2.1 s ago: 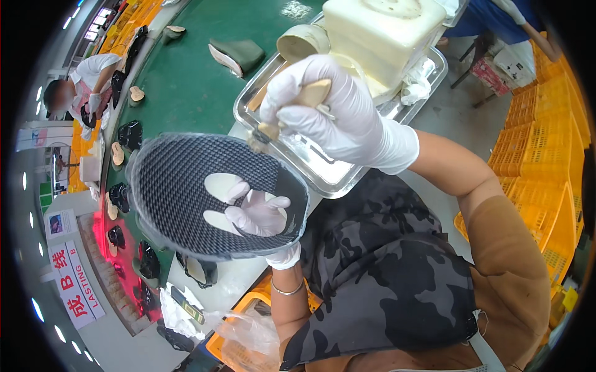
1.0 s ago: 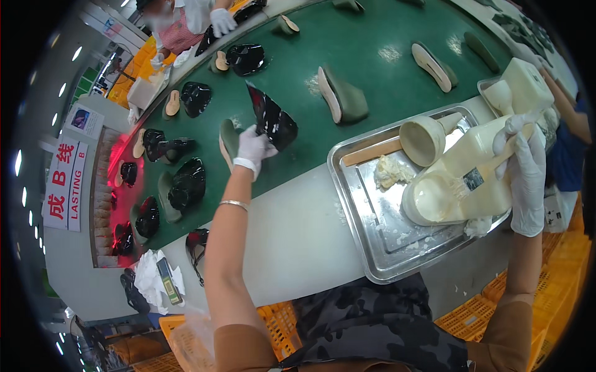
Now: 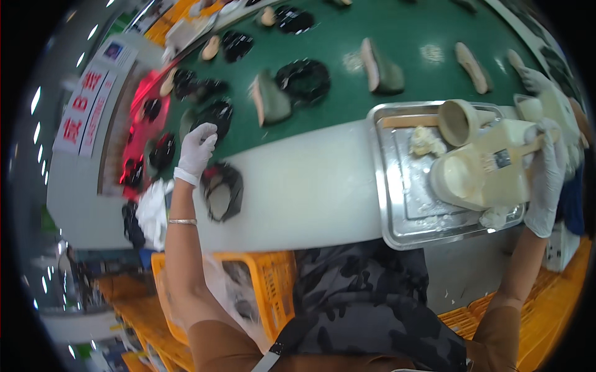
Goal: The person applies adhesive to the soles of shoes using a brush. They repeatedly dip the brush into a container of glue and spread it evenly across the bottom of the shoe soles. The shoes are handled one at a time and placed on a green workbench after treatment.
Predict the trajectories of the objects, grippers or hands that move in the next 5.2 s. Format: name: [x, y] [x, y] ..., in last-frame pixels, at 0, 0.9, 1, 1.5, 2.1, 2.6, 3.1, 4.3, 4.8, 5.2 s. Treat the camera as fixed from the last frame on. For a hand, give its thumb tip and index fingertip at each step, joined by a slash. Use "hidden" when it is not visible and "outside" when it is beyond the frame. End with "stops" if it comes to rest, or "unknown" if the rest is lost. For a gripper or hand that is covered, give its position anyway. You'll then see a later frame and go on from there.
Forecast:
wooden-handled glue brush: [518, 152] [463, 184] [458, 188] [490, 190] [497, 203] [503, 198] [517, 221] [517, 197] [506, 215] [501, 228]
glossy black mesh-lined shoe upper: [222, 191] [265, 186] [301, 199] [382, 232] [387, 239] [390, 239] [381, 218] [385, 198] [388, 193] [397, 212]
left hand: [214, 136]/[217, 128] [249, 188]/[262, 168] [286, 198]/[301, 178] [375, 221]/[394, 218] [385, 231]/[403, 223] [384, 235]/[401, 222] [375, 222]/[386, 199] [379, 221]/[375, 187] [382, 209]/[370, 178] [393, 230]/[394, 223]
right hand: [545, 135]/[537, 121] [460, 186]/[465, 178] [456, 189]/[460, 181] [511, 185]/[502, 173] [477, 205]/[486, 196] [494, 194]/[493, 184] [529, 225]/[525, 207] [538, 195]/[543, 187] [527, 211]/[532, 202] [514, 224]/[524, 211]

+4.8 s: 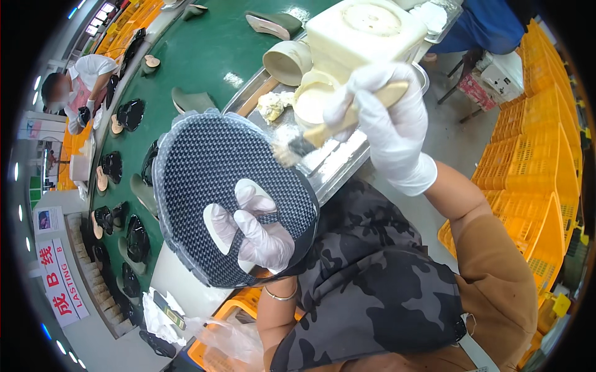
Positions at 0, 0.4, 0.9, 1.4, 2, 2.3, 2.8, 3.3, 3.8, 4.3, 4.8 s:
wooden-handled glue brush: [335, 126] [330, 148] [342, 155] [322, 154] [295, 153] [269, 172] [309, 184] [318, 180] [300, 44] [303, 55] [297, 57]
glossy black mesh-lined shoe upper: [237, 197] [225, 220] [185, 215] hidden [201, 269] [225, 274] [236, 271] [229, 280] [156, 172] [167, 94] [161, 123]
left hand: [242, 213]/[209, 202] [242, 232]/[215, 235] [221, 208]/[207, 179] [195, 202]/[187, 166] [226, 253]/[204, 210] [252, 256]/[215, 222] [256, 261]/[217, 231] [244, 269]/[208, 260] [208, 178]/[212, 166] [178, 120]/[178, 119] [181, 116]/[155, 103]
right hand: [364, 93]/[362, 79] [343, 129]/[350, 100] [321, 167]/[302, 130] [288, 175]/[263, 172] [290, 151]/[272, 140] [255, 194]/[254, 156] [293, 189]/[297, 156] [320, 166]/[316, 138] [303, 9]/[289, 6] [296, 29]/[295, 31] [289, 37]/[289, 41]

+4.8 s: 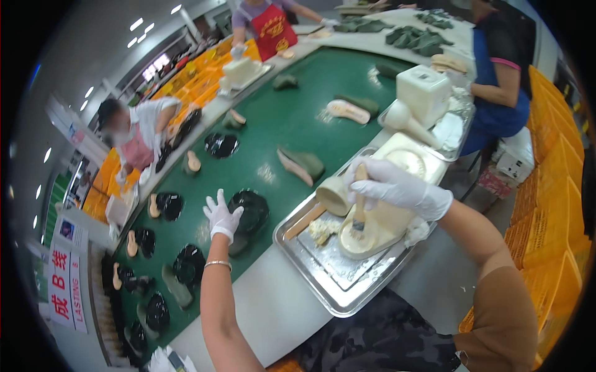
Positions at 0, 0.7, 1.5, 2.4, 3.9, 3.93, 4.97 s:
wooden-handled glue brush: [359, 200] [362, 196] [363, 199] [363, 201] [366, 201] [366, 201] [354, 181]
left hand: [241, 210]/[219, 190] [267, 122]/[266, 34] [291, 214]/[273, 208] [281, 123]/[260, 68] [297, 185]/[280, 122] [298, 184]/[278, 123] [336, 200]/[309, 132]
right hand: [356, 184]/[354, 185] [358, 176]/[356, 177] [358, 179]/[359, 180] [358, 181]/[358, 182] [361, 182]/[359, 182] [360, 181]/[358, 181] [341, 198]/[326, 129]

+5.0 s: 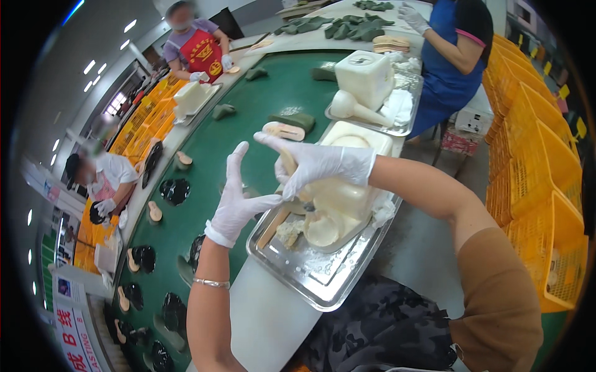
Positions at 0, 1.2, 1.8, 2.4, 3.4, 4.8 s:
wooden-handled glue brush: [297, 179] [300, 188] [301, 187] [306, 192] [301, 196] [301, 196]
left hand: [282, 201]/[246, 145] [277, 195]/[255, 143] [278, 198]/[255, 145] [251, 235]/[231, 213] [269, 271]/[245, 260] [270, 271]/[246, 261]
right hand: [286, 199]/[262, 138] [280, 192]/[257, 147] [280, 194]/[255, 150] [282, 189]/[263, 174] [284, 190]/[278, 189] [283, 192]/[280, 190]

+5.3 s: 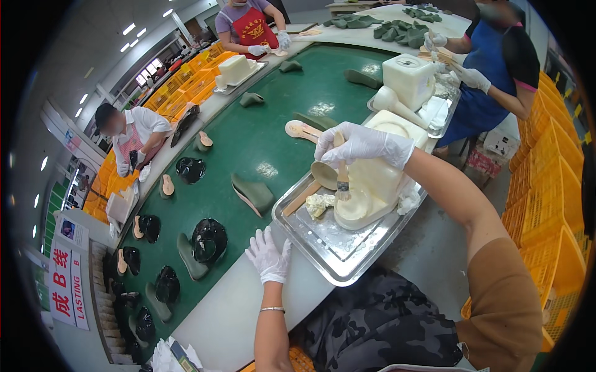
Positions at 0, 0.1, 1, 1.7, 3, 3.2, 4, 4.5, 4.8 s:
left hand: [288, 242]/[267, 229] [287, 243]/[266, 229] [306, 229]/[249, 174] [334, 171]/[308, 123] [281, 233]/[259, 209] [292, 259]/[265, 235] [359, 300]/[322, 268] outside/[255, 365] outside
right hand: [325, 160]/[323, 161] [324, 161]/[322, 161] [333, 168]/[309, 130] [336, 171]/[310, 121] [327, 167]/[310, 155] [330, 165]/[316, 157] [332, 164]/[322, 158] [353, 134]/[342, 132] [337, 113]/[328, 115]

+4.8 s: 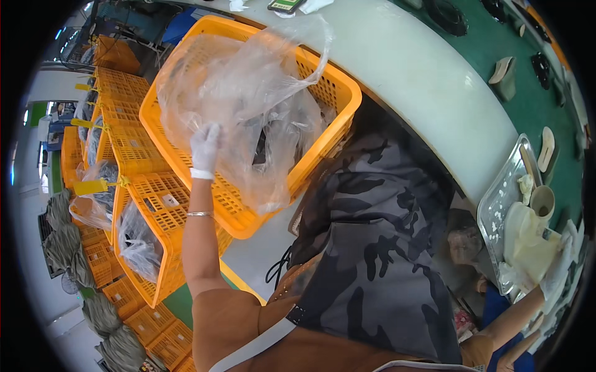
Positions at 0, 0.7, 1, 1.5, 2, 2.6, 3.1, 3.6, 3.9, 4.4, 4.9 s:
clear plastic bag: [244, 107] [242, 93] [250, 96] [281, 86] stops
stack of glossy black shoe uppers: [267, 139] [267, 139] [268, 128] hidden hidden hidden hidden hidden hidden hidden [246, 100]
left hand: [217, 125]/[222, 125] [305, 162]/[311, 147] [273, 139]/[279, 130] unknown
right hand: [570, 236]/[569, 223] [573, 242]/[572, 228] [572, 247]/[571, 234] [563, 251]/[564, 243] [566, 231]/[562, 229] [566, 231]/[562, 228] [565, 232]/[563, 229] [565, 233]/[562, 229] [561, 232]/[560, 229] [560, 230]/[558, 227] [559, 236]/[557, 231]

